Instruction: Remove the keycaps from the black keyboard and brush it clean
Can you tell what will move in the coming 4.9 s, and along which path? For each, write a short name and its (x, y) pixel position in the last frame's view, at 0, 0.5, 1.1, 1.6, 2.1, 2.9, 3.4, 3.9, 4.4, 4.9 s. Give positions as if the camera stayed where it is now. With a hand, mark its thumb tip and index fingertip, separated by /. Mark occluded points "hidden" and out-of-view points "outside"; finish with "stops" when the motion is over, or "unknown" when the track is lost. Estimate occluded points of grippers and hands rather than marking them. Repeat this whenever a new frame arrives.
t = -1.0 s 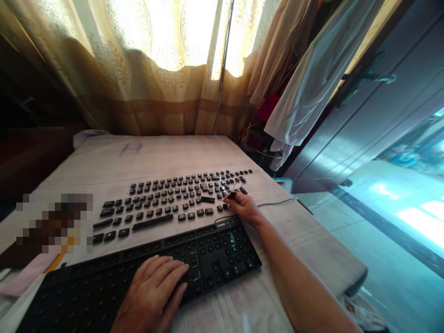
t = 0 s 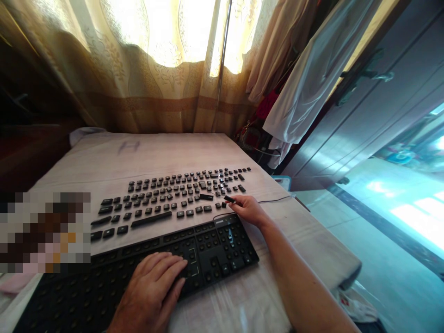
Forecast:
wire keycap puller with black handle: (230, 199) (226, 199) (226, 199) (227, 199) (242, 187) (244, 237) (227, 251) (222, 255) (226, 257) (244, 252)
left hand: (180, 280)/(187, 264) (181, 279)/(187, 264) (180, 279)/(187, 264) (181, 279)/(186, 264) (180, 278)/(187, 264) (183, 293)/(186, 269) stops
right hand: (229, 205)/(224, 205) (227, 206)/(222, 204) (228, 207)/(223, 204) (228, 207)/(223, 203) (238, 189)/(236, 197) (234, 255)/(234, 244) (216, 266)/(218, 266) (215, 267)/(218, 270) (217, 268)/(219, 271) (228, 263)/(230, 261)

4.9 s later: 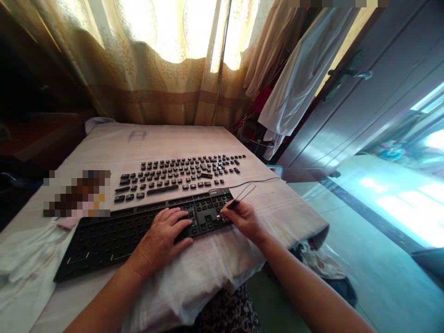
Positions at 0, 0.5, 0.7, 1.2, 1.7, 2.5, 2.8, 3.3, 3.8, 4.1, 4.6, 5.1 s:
wire keycap puller with black handle: (234, 203) (221, 206) (229, 199) (219, 211) (226, 192) (231, 176) (233, 175) (257, 182) (241, 204) (235, 209) (236, 210) (240, 204)
small black keycap: (219, 216) (203, 220) (204, 215) (200, 212) (212, 195) (225, 179) stops
left hand: (187, 235)/(191, 223) (206, 226)/(207, 219) (202, 222)/(204, 217) (200, 215)/(201, 209) (200, 215)/(199, 201) (193, 214)/(197, 205) (193, 214)/(197, 206) (197, 220)/(199, 215) (201, 232)/(204, 217) (200, 231)/(204, 217) (199, 230)/(204, 212) (199, 231)/(203, 214)
right hand: (221, 209)/(224, 212) (208, 212)/(210, 217) (215, 202)/(215, 206) (203, 213)/(203, 219) (213, 194)/(213, 196) (224, 179)/(229, 182) (226, 175)/(230, 181) (251, 173)/(243, 189) (228, 205)/(229, 210) (222, 209)/(224, 214) (225, 207)/(226, 215) (231, 201)/(230, 214)

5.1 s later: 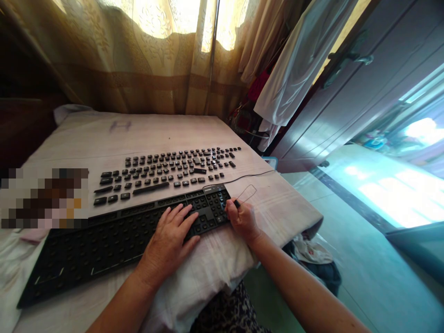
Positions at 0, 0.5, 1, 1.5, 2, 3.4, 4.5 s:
wire keycap puller with black handle: (237, 203) (247, 196) (246, 198) (240, 200) (248, 191) (232, 198) (236, 174)
wide black keycap: hidden hidden hidden hidden (207, 203) (212, 203) (228, 174)
left hand: (193, 234)/(197, 215) (193, 233)/(197, 215) (204, 227)/(205, 211) (211, 211)/(212, 208) (206, 208)/(204, 205) (212, 201)/(206, 213) (199, 202)/(203, 210)
right hand: (227, 201)/(226, 214) (238, 190)/(231, 205) (238, 191)/(230, 207) (229, 193)/(224, 206) (237, 186)/(229, 191) (215, 201)/(210, 206) (234, 175)/(228, 173)

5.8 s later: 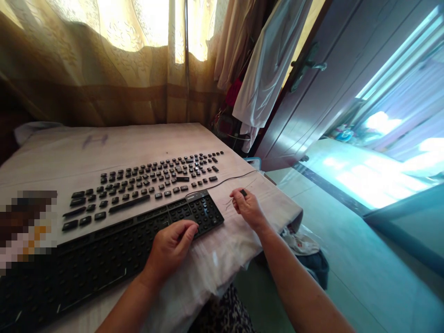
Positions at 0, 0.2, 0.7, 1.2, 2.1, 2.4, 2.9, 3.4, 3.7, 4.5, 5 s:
wire keycap puller with black handle: (243, 193) (237, 203) (229, 213) (219, 217) (227, 202) (218, 206) (213, 209) (216, 215) (230, 197) (239, 205) (239, 205)
small black keycap: hidden hidden hidden hidden (217, 219) (204, 226) (196, 231) (192, 229) (192, 229) (194, 226) (191, 225)
left hand: (196, 228)/(198, 232) (202, 240)/(205, 242) (203, 252)/(209, 241) (203, 251)/(209, 241) (204, 241)/(205, 228) (205, 236)/(200, 227) (201, 236)/(200, 229) (196, 231)/(196, 229) (196, 231)/(193, 228) (194, 232)/(189, 223) (191, 229)/(191, 219)
right hand: (232, 190)/(229, 198) (224, 206)/(224, 203) (218, 222)/(216, 220) (213, 223)/(212, 224) (222, 207)/(219, 212) (210, 213)/(207, 218) (203, 217)/(199, 222) (203, 223)/(197, 223) (217, 200)/(217, 210) (199, 230)/(190, 223) (191, 230)/(186, 224)

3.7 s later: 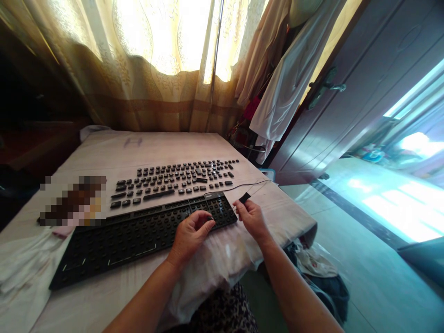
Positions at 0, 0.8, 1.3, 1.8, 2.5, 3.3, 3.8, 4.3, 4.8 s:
black keyboard: (151, 237) (151, 237) (151, 237) (151, 237) (151, 237) (166, 229) (166, 228) (174, 234) (176, 238)
wire keycap puller with black handle: (244, 198) (252, 208) stops
small black keycap: (210, 219) (212, 217) (210, 215) (234, 180) stops
left hand: (214, 221)/(211, 219) (213, 220)/(208, 214) (212, 217)/(210, 211) (200, 213)/(196, 203) (194, 212)/(192, 203) (110, 235)/(111, 223) (93, 250)/(96, 235) (63, 267)/(81, 246) (52, 281)/(79, 262)
right hand: (233, 198)/(231, 208) (216, 220)/(209, 214) (210, 220)/(206, 214) (235, 184)/(231, 181) (236, 184)/(233, 181) (229, 207)/(226, 201) (230, 211)/(225, 205) (237, 213)/(233, 206) (241, 213)/(237, 208)

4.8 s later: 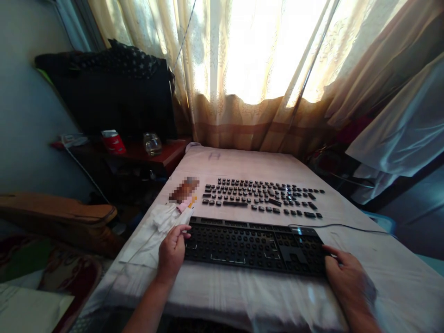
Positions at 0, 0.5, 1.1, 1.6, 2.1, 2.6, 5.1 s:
small brush with orange handle: (191, 203) (191, 203) (194, 194) (197, 186) (275, 247) (280, 258) (343, 230)
left hand: (179, 234)/(189, 230) (195, 203)/(191, 196) unknown
right hand: (329, 255)/(320, 247) (328, 251)/(322, 246) (329, 252)/(321, 245) (333, 251)/(325, 240) (287, 255)/(279, 242) (282, 245)/(276, 242) (330, 227)/(327, 230)

